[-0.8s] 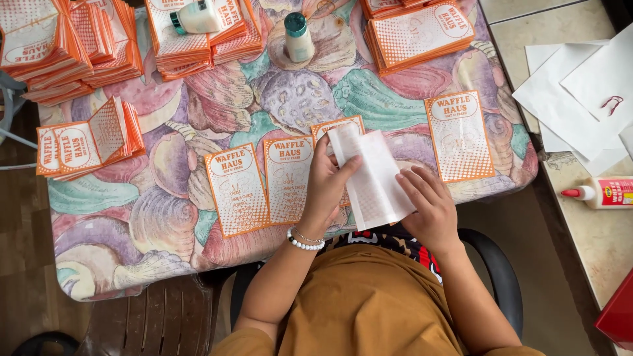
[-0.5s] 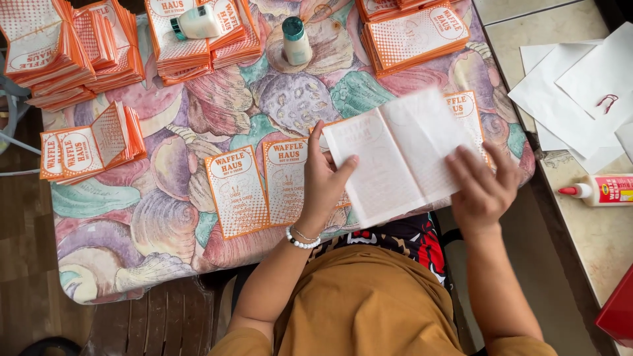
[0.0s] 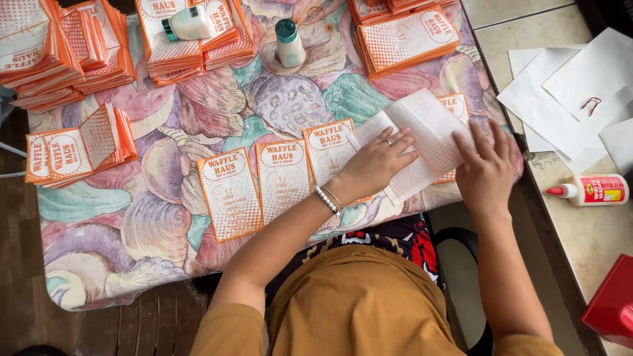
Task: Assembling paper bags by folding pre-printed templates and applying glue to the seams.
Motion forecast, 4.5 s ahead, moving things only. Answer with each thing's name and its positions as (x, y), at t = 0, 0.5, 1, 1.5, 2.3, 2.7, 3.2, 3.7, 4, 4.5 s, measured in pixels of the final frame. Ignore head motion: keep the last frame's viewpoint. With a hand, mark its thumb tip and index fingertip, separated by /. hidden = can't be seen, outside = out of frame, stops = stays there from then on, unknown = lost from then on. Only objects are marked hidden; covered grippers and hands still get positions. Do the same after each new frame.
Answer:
white glue bottle with red nozzle: (593, 190) (593, 190) (575, 181) (467, 205) (423, 204) (423, 203) (448, 193) (463, 189) (461, 191) (469, 185)
left hand: (395, 160)/(417, 153) (382, 162)/(412, 156) (394, 199)/(413, 164) (386, 204)/(414, 182) stops
right hand: (471, 153)/(459, 133) (596, 178)/(615, 211) (577, 174)/(588, 181) (460, 207)/(494, 206) (419, 201)/(433, 203) (418, 199)/(429, 195) (444, 189)/(466, 190) (458, 186)/(489, 187) (459, 187)/(489, 187) (463, 182)/(488, 186)

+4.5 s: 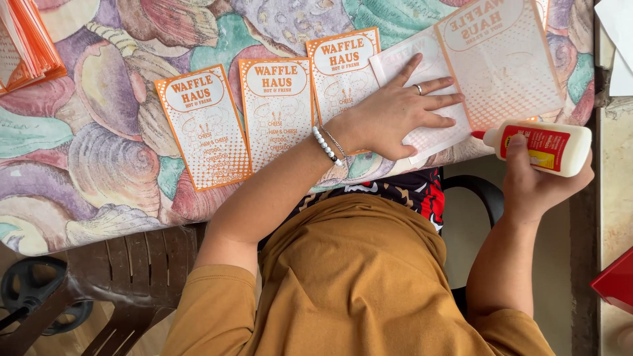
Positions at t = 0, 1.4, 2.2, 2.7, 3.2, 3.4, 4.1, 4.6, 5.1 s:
white and orange paper bag template: (463, 75) (444, 79) (466, 88) (455, 111) (449, 106) stops
white glue bottle with red nozzle: (538, 146) (608, 186) (516, 166) (497, 174) (469, 173) (455, 167) (458, 168) (451, 172) (479, 170)
left hand: (409, 155)/(452, 125) (438, 60)/outside (406, 60)/(424, 14) (422, 116)/(457, 112) (427, 130)/(435, 98) (419, 139)/(438, 99) (403, 148)/(438, 99) stops
right hand: (518, 135)/(550, 143) (588, 175)/outside (503, 155)/(523, 158) (479, 164)/(498, 163) (442, 158)/(472, 158) (432, 152)/(455, 153) (434, 155)/(466, 162) (430, 162)/(476, 162) (458, 157)/(511, 165)

